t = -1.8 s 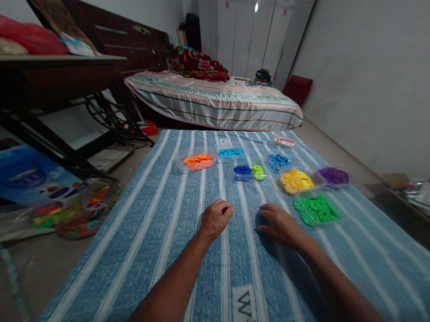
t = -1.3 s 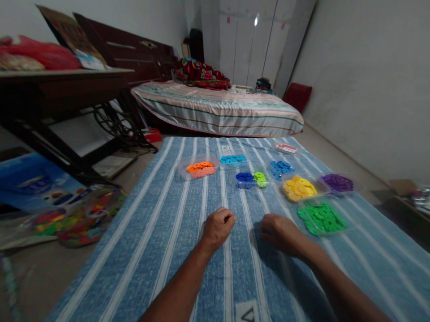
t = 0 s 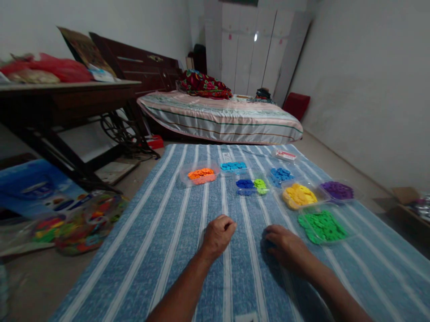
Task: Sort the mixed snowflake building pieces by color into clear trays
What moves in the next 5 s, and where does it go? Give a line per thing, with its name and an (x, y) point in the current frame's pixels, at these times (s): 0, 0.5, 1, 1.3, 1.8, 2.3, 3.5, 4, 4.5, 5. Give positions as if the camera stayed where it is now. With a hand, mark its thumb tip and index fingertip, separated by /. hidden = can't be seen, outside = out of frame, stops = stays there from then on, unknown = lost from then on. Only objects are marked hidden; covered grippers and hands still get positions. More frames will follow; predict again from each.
left hand: (234, 223)/(234, 232) (234, 224)/(234, 232) (234, 224)/(233, 232) (234, 224)/(234, 232) (235, 222)/(234, 230) (234, 219)/(233, 217) (226, 217)/(223, 209) (234, 225)/(225, 210) stops
right hand: (273, 251)/(265, 245) (272, 243)/(271, 248) (249, 183)/(249, 187) (252, 218)/(252, 224) (257, 218)/(253, 219) (257, 216)/(252, 215) (258, 215)/(254, 217) stops

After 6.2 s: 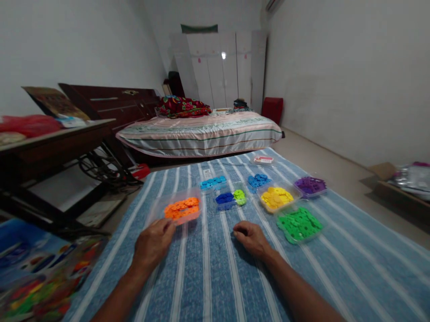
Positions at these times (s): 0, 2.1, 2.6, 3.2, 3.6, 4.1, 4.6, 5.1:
clear tray for orange pieces: (177, 209) (240, 232) (240, 232) (240, 230) (242, 231) (245, 225) (247, 221) (247, 222)
bunch of orange snowflake pieces: (183, 210) (243, 232) (243, 232) (243, 231) (245, 232) (247, 226) (248, 220) (248, 221)

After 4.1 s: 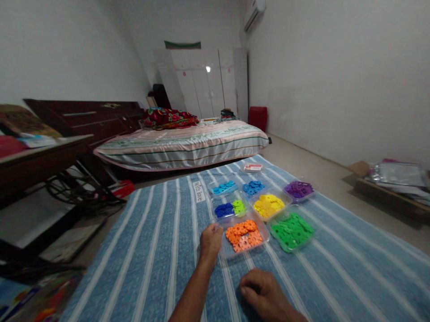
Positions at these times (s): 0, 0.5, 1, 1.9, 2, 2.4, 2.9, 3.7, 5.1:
right hand: (244, 292)/(240, 298) (244, 292)/(240, 297) (245, 292)/(241, 298) (246, 290)/(242, 298) (247, 290)/(243, 298) (247, 290)/(244, 298) (247, 291)/(245, 297) (243, 292)/(247, 299) (249, 248)/(254, 242)

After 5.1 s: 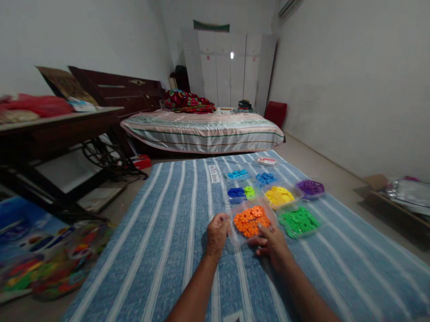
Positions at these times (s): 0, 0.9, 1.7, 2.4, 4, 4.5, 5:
clear tray for orange pieces: (251, 223) (224, 219) (213, 186) (191, 192) stops
bunch of orange snowflake pieces: (252, 222) (215, 229) (214, 247) stops
clear tray for green pieces: (300, 222) (300, 222) (300, 222) (300, 222) (268, 222) (231, 208) (226, 200)
bunch of green snowflake pieces: (299, 221) (299, 221) (299, 221) (299, 221) (268, 218) (225, 217) (234, 242)
left hand: (229, 220)/(229, 219) (210, 210)/(220, 210) (219, 213)/(223, 214) (223, 213)/(224, 212) (219, 210)/(225, 215) unknown
right hand: (258, 223)/(261, 221) (226, 233)/(234, 213) (216, 191)/(230, 181) (226, 198)/(228, 201) (276, 226)/(285, 212) (241, 210)/(249, 194) (238, 202)/(244, 189)

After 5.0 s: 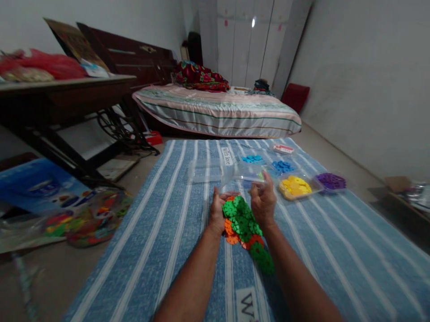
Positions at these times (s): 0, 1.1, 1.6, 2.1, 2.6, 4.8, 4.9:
clear tray for green pieces: (243, 182) (345, 235) stops
bunch of green snowflake pieces: (245, 223) (245, 223) (245, 223) (245, 223) (245, 223) (232, 230) (231, 233)
clear tray for yellow pieces: (297, 187) (297, 187) (296, 186) (293, 186) (254, 178) (293, 189) (293, 189)
bunch of yellow snowflake pieces: (296, 187) (296, 187) (294, 185) (291, 185) (250, 185) (244, 225) (243, 224)
left hand: (216, 186)/(235, 193) (231, 190)/(237, 194) (232, 190)/(237, 195) (229, 189)/(238, 195) (225, 187)/(240, 191) (240, 193)/(237, 193) unknown
right hand: (254, 186)/(261, 173) (365, 238)/(371, 235) (298, 186)/(295, 192) (291, 197)/(293, 190) (259, 193)/(262, 175) (247, 200)/(248, 196) (246, 197)/(245, 194)

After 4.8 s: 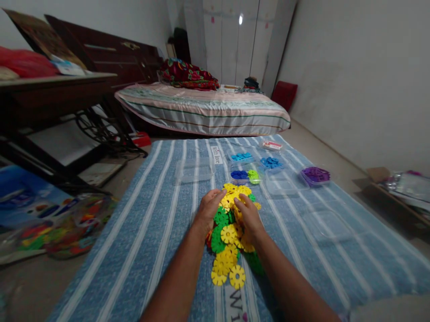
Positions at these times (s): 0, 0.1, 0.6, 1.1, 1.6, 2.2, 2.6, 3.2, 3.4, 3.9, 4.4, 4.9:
bunch of orange snowflake pieces: (210, 239) (210, 239) (210, 239) (210, 239) (207, 217) (213, 226) (205, 229) (205, 229) (205, 229) (205, 229) hidden hidden
bunch of green snowflake pieces: (221, 229) (220, 233) (221, 241) (231, 229) (224, 207) (230, 199) (230, 199) (226, 217) (219, 219) stops
bunch of yellow snowflake pieces: (233, 224) (233, 222) (233, 217) (231, 210) (233, 199) (236, 199) (229, 199) (235, 201) stops
clear tray for navy and lime pieces: (245, 176) (245, 176) (245, 176) (245, 176) (245, 176) (245, 176) (245, 176) (245, 176) (241, 173) (236, 172) (226, 186) (240, 172)
bunch of navy and lime snowflake pieces: (245, 175) (245, 175) (245, 175) (245, 175) (245, 175) (245, 175) (245, 175) (245, 175) (241, 172) (236, 171) (221, 204) (222, 208)
right hand: (235, 199)/(237, 194) (234, 196)/(234, 193) (241, 190)/(239, 185) (250, 285)/(245, 242) (234, 221)/(230, 207) (247, 195)/(248, 186) (225, 209)/(222, 199) (250, 177)/(247, 185) (250, 175)/(245, 181) (244, 181)/(244, 180) (243, 195)/(240, 193) (248, 177)/(249, 176)

